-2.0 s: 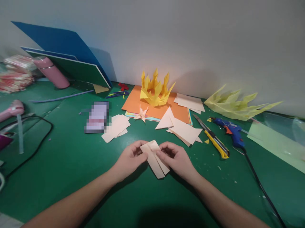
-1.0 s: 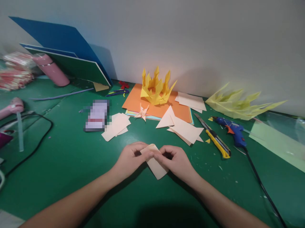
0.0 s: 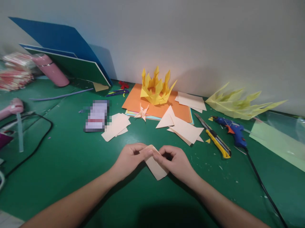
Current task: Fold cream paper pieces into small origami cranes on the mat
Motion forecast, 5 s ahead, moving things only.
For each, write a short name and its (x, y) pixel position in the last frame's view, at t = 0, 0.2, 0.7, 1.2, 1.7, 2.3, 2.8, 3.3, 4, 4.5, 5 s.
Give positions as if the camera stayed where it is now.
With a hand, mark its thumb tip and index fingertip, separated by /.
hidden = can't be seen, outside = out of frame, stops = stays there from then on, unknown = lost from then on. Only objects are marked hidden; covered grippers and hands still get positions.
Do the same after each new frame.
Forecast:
folded cream paper piece: (155, 162) (156, 163) (159, 171) (151, 153) (152, 152) (149, 151) stops
left hand: (153, 150)/(155, 157) (153, 149)/(153, 158) (158, 154)/(152, 166) (146, 139)/(147, 145) (144, 147)/(143, 145) (145, 149)/(146, 149) (144, 152)/(142, 153) (145, 154)/(141, 154) (145, 152)/(144, 155) (144, 151)/(143, 157) (144, 152)/(144, 158)
right hand: (154, 154)/(160, 162) (154, 155)/(160, 162) (156, 151)/(157, 155) (151, 142)/(152, 144) (153, 144)/(151, 147) (153, 158)/(149, 150) (154, 159)/(148, 151) stops

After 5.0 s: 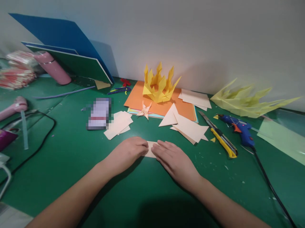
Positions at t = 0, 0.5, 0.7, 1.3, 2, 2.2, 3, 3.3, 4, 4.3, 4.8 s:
folded cream paper piece: (150, 149) (156, 150) (156, 150) (156, 150) (159, 150) (159, 150) (159, 150) (157, 151) (157, 149) (156, 153) (150, 152)
left hand: (147, 150)/(146, 157) (148, 150)/(150, 154) (149, 151)/(150, 154) (149, 152)/(152, 154) (148, 155)/(154, 152) (149, 155)/(155, 153) (150, 157)/(157, 150) (147, 159)/(155, 153) (149, 158)/(155, 153) (149, 149)/(148, 140) (146, 138)/(143, 137)
right hand: (157, 157)/(150, 151) (162, 151)/(158, 150) (162, 151)/(158, 153) (162, 152)/(158, 149) (162, 151)/(161, 146) (162, 151)/(160, 144) (166, 148)/(162, 146) (155, 149)/(147, 144) (161, 145)/(156, 139) (160, 148)/(160, 149) (159, 149)/(150, 152)

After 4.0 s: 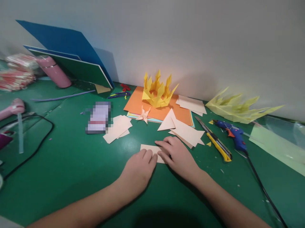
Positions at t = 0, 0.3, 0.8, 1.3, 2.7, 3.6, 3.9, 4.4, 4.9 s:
folded cream paper piece: (156, 153) (155, 157) (150, 155) (151, 159) (153, 153) (153, 158) (151, 153) (151, 150) (152, 150)
left hand: (148, 163)/(154, 158) (148, 153)/(147, 144) (146, 142)/(143, 140) (151, 151)/(151, 145) (152, 150)/(153, 143) (154, 152)/(152, 154) (152, 147)/(148, 150) (151, 144)/(146, 150) (149, 144)/(145, 148)
right hand: (160, 149)/(155, 143) (159, 152)/(159, 153) (158, 152)/(149, 156) (153, 161)/(145, 164) (156, 149)/(158, 147) (156, 150)/(158, 154) (155, 150)/(157, 153) (157, 148)/(158, 147) (159, 148)/(162, 151)

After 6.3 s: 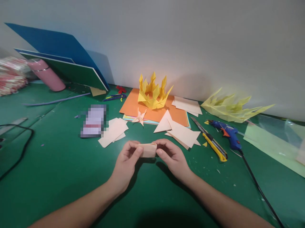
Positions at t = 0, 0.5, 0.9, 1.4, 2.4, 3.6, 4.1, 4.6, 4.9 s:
folded cream paper piece: (149, 151) (150, 153) (149, 154) (147, 158) (153, 147) (151, 146) stops
left hand: (143, 146)/(138, 152) (146, 149)/(141, 154) (144, 150)/(142, 156) (145, 150)/(145, 154) (156, 156)/(148, 146) (150, 152)/(148, 148) (144, 150)/(135, 146) (145, 151)/(138, 147) (140, 151)/(145, 152)
right hand: (157, 149)/(153, 146) (158, 148)/(158, 152) (158, 148)/(159, 154) (149, 155)/(153, 160) (153, 148)/(161, 153) (151, 154)/(151, 146) (156, 151)/(160, 136) (156, 150)/(157, 150) (159, 150)/(154, 152)

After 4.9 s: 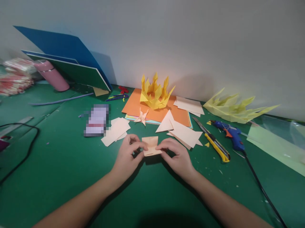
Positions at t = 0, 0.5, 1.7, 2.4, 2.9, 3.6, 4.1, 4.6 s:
left hand: (142, 150)/(147, 151) (143, 153)/(149, 153) (146, 151)/(145, 152) (144, 150)/(145, 152) (144, 150)/(145, 155) (143, 150)/(145, 155) (141, 150)/(144, 155) (143, 153)/(150, 157)
right hand: (161, 149)/(156, 151) (157, 154)/(152, 155) (156, 153)/(152, 157) (154, 156)/(151, 154) stops

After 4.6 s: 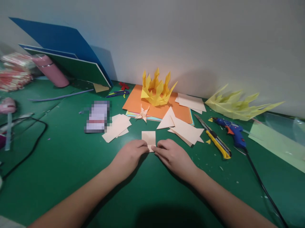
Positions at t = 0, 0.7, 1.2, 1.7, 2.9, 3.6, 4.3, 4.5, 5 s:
folded cream paper piece: (149, 142) (149, 142) (149, 142) (150, 142) (151, 144) (153, 149) stops
left hand: (144, 149)/(151, 154) (143, 154)/(151, 153) (143, 154)/(151, 154) (142, 155)/(150, 154) (147, 147)/(145, 150) (150, 153)/(148, 152) stops
right hand: (155, 152)/(151, 150) (156, 151)/(154, 152) (156, 154)/(158, 157) (158, 155)/(154, 155) (158, 141)/(156, 130) (157, 142)/(155, 144) (156, 150)/(152, 150) stops

